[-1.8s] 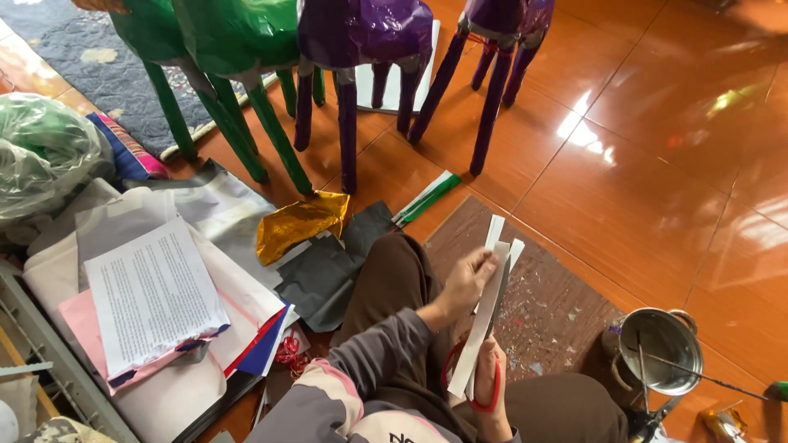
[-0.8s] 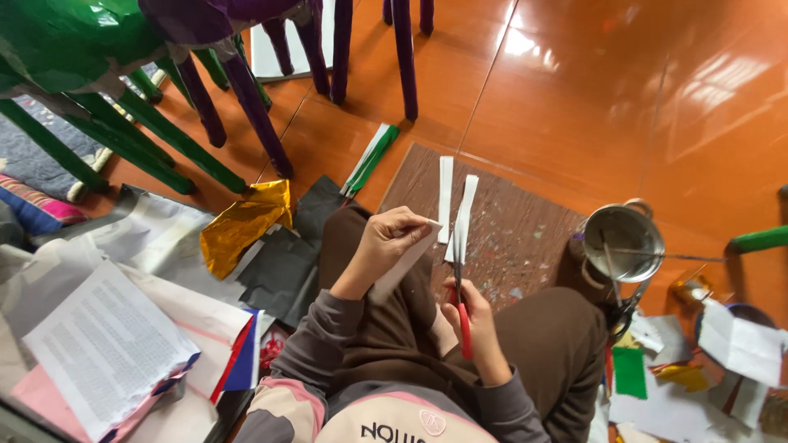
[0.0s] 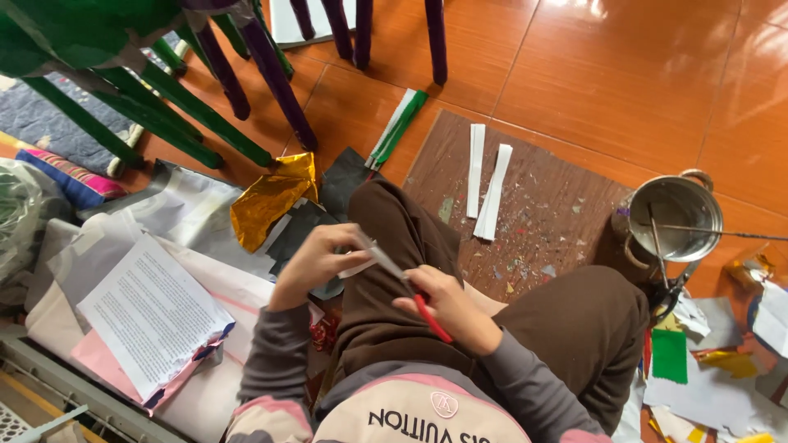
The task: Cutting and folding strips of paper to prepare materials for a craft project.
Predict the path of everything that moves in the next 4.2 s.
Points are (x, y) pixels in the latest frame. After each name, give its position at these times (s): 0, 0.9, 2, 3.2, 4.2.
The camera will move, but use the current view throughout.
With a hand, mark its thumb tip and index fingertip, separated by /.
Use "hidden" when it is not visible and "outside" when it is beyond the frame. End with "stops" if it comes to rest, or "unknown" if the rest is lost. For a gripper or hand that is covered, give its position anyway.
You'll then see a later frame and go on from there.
red-handled scissors: (409, 289) (502, 201) (441, 258) stops
white paper strips: (357, 267) (430, 248) (383, 118) (399, 172) (417, 219)
left hand: (374, 257)/(371, 261) (422, 261)/(425, 264) (395, 141)/(411, 141) (382, 132)/(403, 137) (387, 136)/(410, 139)
right hand: (395, 303)/(400, 278) (468, 225)/(485, 198) (428, 275)/(429, 252) (425, 271)/(436, 275) (439, 267)/(437, 268)

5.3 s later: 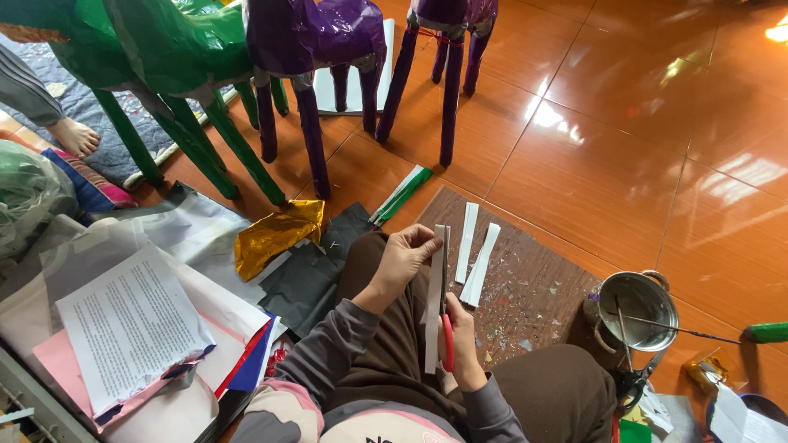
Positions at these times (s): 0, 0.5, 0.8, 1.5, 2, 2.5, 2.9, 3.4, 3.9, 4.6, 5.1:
red-handled scissors: (445, 308) (447, 305) (446, 304) (468, 298) (437, 310) (438, 312) (437, 308) (441, 314) (439, 317) (445, 314) (442, 309)
white paper strips: (435, 299) (436, 298) (434, 297) (441, 259) (422, 206) (426, 202) (429, 209) (430, 233) (429, 255) (442, 286) (439, 280)
left hand: (441, 240)/(435, 244) (443, 236)/(437, 241) (440, 236)/(433, 242) (444, 252)/(448, 261) (424, 201)/(437, 213) (418, 200)/(438, 219) (414, 202)/(439, 223) (421, 198)/(437, 216) (417, 197)/(437, 215) (445, 241)/(442, 241) (443, 234)/(441, 232)
right hand: (441, 319)/(436, 313) (441, 312)/(442, 314) (440, 315)/(441, 314) (460, 305)/(449, 290) (424, 319)/(423, 301) (424, 310)/(428, 313) (420, 308)/(425, 305) (424, 307)/(431, 310) (423, 304)/(429, 309) (436, 306)/(437, 303) (439, 312)/(434, 299)

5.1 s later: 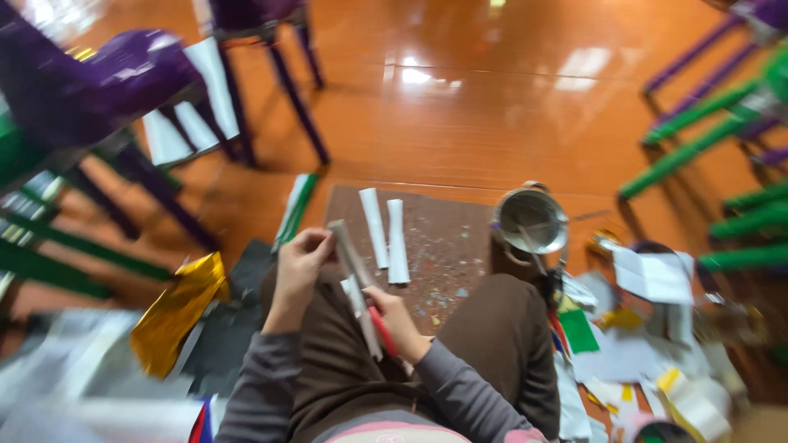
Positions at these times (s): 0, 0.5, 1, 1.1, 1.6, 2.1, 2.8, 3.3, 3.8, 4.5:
red-handled scissors: (369, 305) (374, 304) (375, 311) (396, 312) (435, 261) (444, 247) (433, 255) (430, 257) (427, 257) (388, 327)
white paper strips: (353, 281) (369, 299) (344, 279) (316, 269) (399, 317) (291, 185) (246, 242) stops
white paper strips: (374, 226) (374, 226) (374, 226) (374, 226) (374, 226) (374, 226) (374, 226) (374, 239) (370, 228) (326, 294)
left hand: (335, 236)/(333, 236) (352, 252)/(350, 254) (308, 245)/(310, 248) (272, 242)/(268, 245) (412, 297)/(415, 278) (290, 218)/(293, 213) (343, 213)/(335, 204) (371, 202)/(356, 194) (363, 200)/(361, 205) (338, 253)/(343, 247)
right hand: (368, 309)/(358, 299) (359, 307)/(368, 306) (374, 309)/(364, 293) (390, 313)/(383, 297) (418, 277)/(419, 266) (437, 249)/(436, 244) (424, 257)/(423, 253) (419, 257)/(419, 255) (415, 258)/(415, 255) (382, 340)/(368, 328)

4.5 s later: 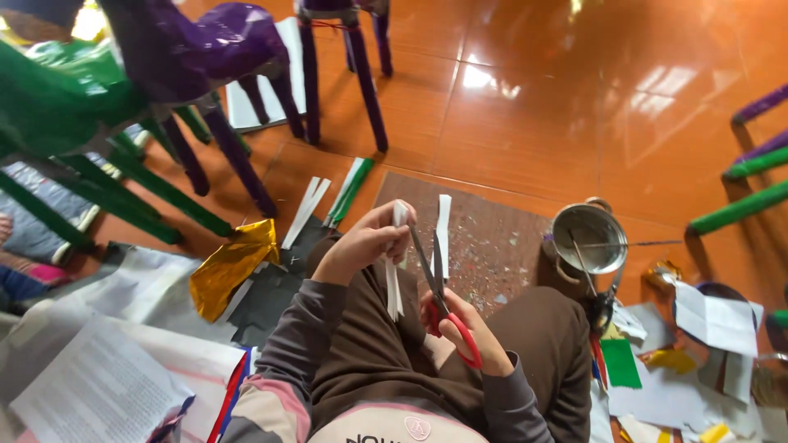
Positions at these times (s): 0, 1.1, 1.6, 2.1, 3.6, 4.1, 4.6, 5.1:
red-handled scissors: (442, 308) (450, 288) (377, 333) (351, 335) (411, 293) (419, 292) stops
white paper strips: (395, 265) (382, 250) (325, 288) (313, 335) (378, 205) (386, 199) (383, 204) (378, 211)
left hand: (409, 229)/(413, 225) (422, 240)/(418, 249) (341, 296)/(325, 313) (300, 306)/(319, 308) (373, 188)/(393, 195) (377, 190)/(402, 198) (375, 195)/(400, 201) (370, 178)/(390, 186)
right hand: (437, 318)/(422, 306) (431, 296)/(445, 271) (358, 337)/(367, 322) (335, 342)/(338, 331) (401, 306)/(403, 285) (406, 302)/(407, 283) (405, 297)/(409, 287) (408, 298)/(414, 297)

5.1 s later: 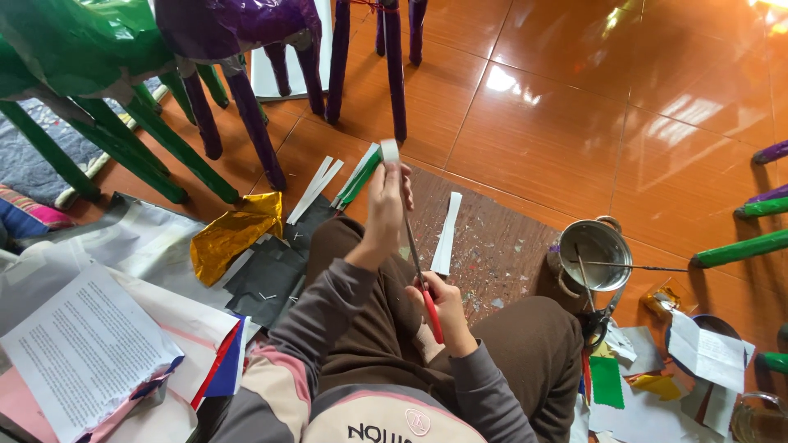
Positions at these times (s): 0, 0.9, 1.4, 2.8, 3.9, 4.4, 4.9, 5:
white paper strips: (395, 197) (396, 215) (406, 242) (429, 275) (390, 174) (394, 178) (401, 201) (395, 187)
left hand: (390, 163)/(409, 174) (384, 155)/(401, 166) (392, 159)/(408, 170) (452, 231)/(439, 226) (395, 171)/(409, 182) (392, 171)/(410, 183) (388, 169)/(408, 184) (389, 161)/(404, 176)
right hand: (409, 287)/(415, 287) (403, 290)/(408, 283) (401, 286)/(406, 277) (433, 280)/(426, 277) (395, 287)/(400, 274) (399, 277)/(406, 279) (398, 275)/(406, 276) (398, 282)/(407, 279)

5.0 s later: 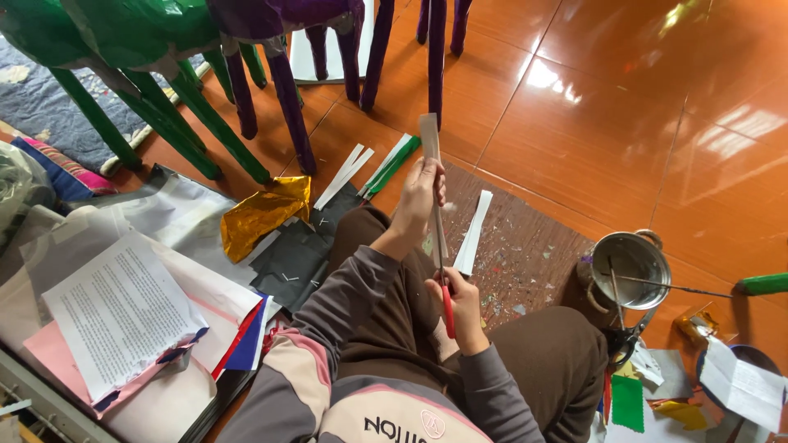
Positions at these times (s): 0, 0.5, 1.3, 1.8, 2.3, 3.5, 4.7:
red-handled scissors: (443, 281) (442, 278) (445, 278) (453, 273) (451, 275) (519, 255) (508, 259)
white paper strips: (433, 185) (434, 207) (440, 217) (454, 242) (448, 244) (393, 140) (368, 151)
left hand: (429, 158)/(443, 173) (429, 161)/(441, 175) (436, 177)/(433, 177) (454, 212)/(452, 210) (452, 211)/(449, 211) (384, 168)/(384, 168) (478, 208)/(480, 191)
right hand: (425, 280)/(435, 278) (423, 279)/(434, 270) (429, 280)/(431, 276) (430, 263)/(437, 264) (433, 269)/(440, 265) (505, 255)/(510, 248) (491, 257)/(497, 254)

